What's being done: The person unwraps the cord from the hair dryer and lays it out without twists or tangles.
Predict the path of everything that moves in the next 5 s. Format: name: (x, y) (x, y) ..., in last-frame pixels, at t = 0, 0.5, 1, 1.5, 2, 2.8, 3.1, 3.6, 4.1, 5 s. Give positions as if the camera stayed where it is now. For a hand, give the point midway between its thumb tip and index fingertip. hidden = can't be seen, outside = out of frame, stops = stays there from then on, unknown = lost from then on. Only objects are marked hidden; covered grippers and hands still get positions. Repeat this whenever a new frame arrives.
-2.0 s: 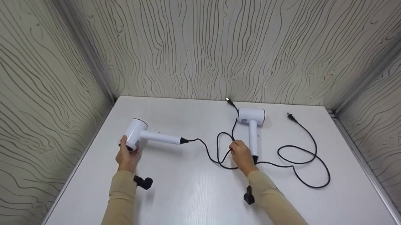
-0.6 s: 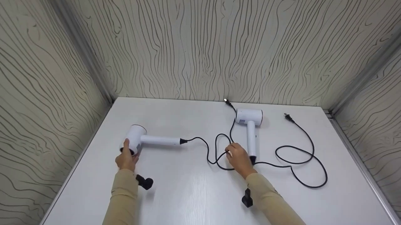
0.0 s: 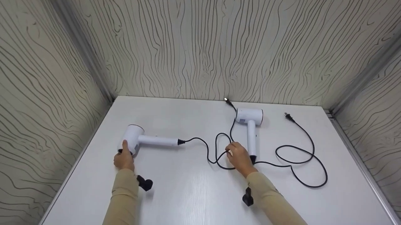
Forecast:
white hair dryer with orange nozzle: (142, 139) (143, 138) (143, 138) (143, 138) (143, 138) (144, 138) (144, 138) (147, 131) (149, 128) (153, 123)
black power cord: (216, 146) (216, 145) (216, 145) (216, 147) (215, 147) (214, 146) (213, 146) (212, 148) (211, 149) (205, 153)
left hand: (128, 153) (130, 153) (133, 155) (150, 154) (166, 152) (172, 147) (172, 147) (173, 146) stops
right hand: (232, 156) (232, 157) (231, 157) (229, 155) (227, 156) (224, 157) (224, 157) (222, 158) (220, 159) (220, 162)

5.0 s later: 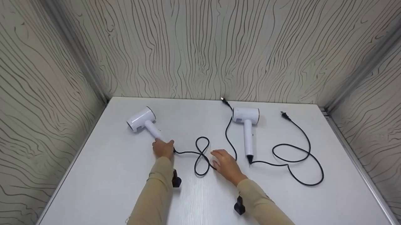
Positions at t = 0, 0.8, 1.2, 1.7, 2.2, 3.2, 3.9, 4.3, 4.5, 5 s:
white hair dryer with orange nozzle: (148, 124) (160, 117) stops
black power cord: (202, 153) (198, 161) (197, 159) (200, 158) (199, 157) (197, 157) (196, 158) (195, 157) (196, 158) (205, 157)
left hand: (171, 146) (168, 141) (164, 141) (160, 142) (161, 143) (171, 167) (179, 182) (178, 176) (178, 171) (195, 175)
right hand: (217, 162) (217, 174) (225, 173) (237, 174) (234, 174) (228, 175) (226, 175) (226, 175) (227, 174) (231, 171)

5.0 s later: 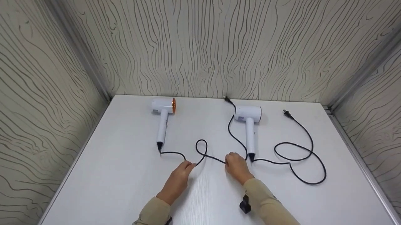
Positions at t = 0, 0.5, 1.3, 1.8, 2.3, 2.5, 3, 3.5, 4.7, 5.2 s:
black power cord: (206, 155) (210, 156) (196, 153) (196, 152) (201, 150) stops
left hand: (197, 173) (206, 177) (186, 142) (184, 135) (192, 134) (191, 132) (187, 138) (187, 143) stops
right hand: (232, 169) (231, 169) (227, 172) (228, 173) (231, 172) (232, 171) (231, 169) (228, 171) (224, 170) (224, 170)

